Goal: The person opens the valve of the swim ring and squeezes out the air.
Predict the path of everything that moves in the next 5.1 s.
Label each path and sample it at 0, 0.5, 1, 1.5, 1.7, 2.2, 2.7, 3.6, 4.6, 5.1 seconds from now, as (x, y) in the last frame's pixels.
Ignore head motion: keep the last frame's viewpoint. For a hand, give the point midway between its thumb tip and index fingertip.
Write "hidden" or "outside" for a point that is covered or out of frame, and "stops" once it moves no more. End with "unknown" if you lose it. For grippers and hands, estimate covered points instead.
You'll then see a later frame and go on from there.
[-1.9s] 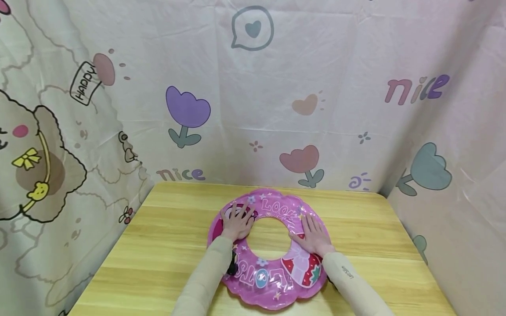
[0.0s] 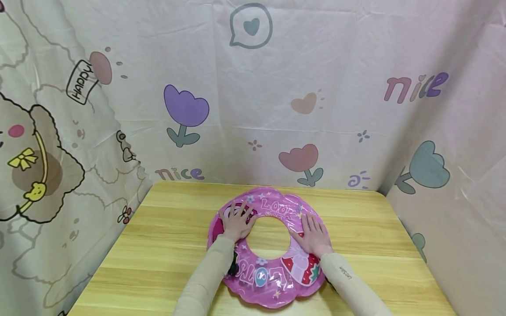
left hand: (249, 213) (249, 213) (247, 213) (246, 240) (241, 247) (236, 243) (252, 255) stops
right hand: (293, 225) (294, 226) (293, 225) (288, 234) (287, 244) stops

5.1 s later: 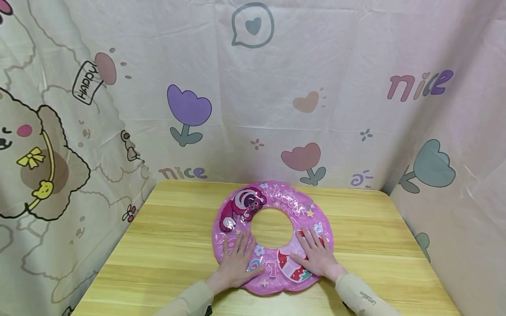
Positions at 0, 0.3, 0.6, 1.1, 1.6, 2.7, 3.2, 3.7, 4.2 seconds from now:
right hand: (290, 246) (289, 246) (290, 247) (290, 246) (292, 241) (288, 234) unknown

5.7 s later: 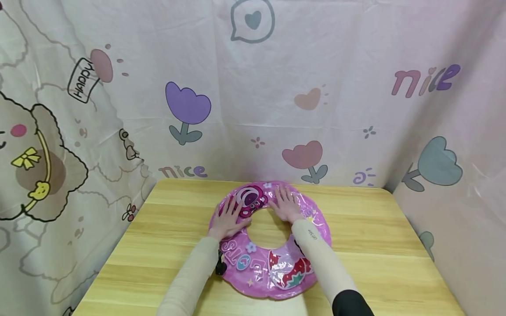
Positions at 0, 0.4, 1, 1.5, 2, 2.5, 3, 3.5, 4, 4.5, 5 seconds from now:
left hand: (240, 212) (239, 213) (240, 213) (239, 214) (239, 214) (239, 213) (239, 214) (241, 213) (239, 229) (242, 238) (242, 239)
right hand: (268, 195) (269, 198) (269, 200) (269, 200) (269, 200) (269, 200) (269, 200) (270, 199) (301, 215) (301, 231) (301, 232)

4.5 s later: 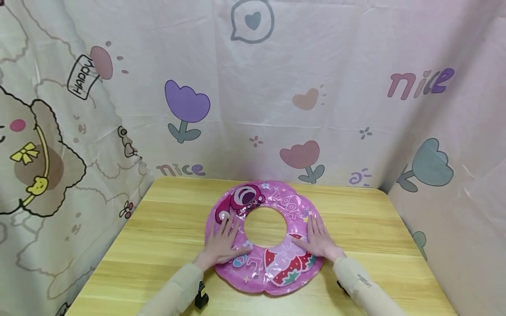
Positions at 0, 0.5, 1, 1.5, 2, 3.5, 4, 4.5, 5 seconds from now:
left hand: (239, 236) (239, 237) (235, 234) (234, 236) (239, 248) (231, 224) (231, 224) (232, 225) (231, 243)
right hand: (297, 230) (298, 231) (299, 235) (307, 251) (314, 225) (295, 216) (294, 219) (295, 218) (297, 228)

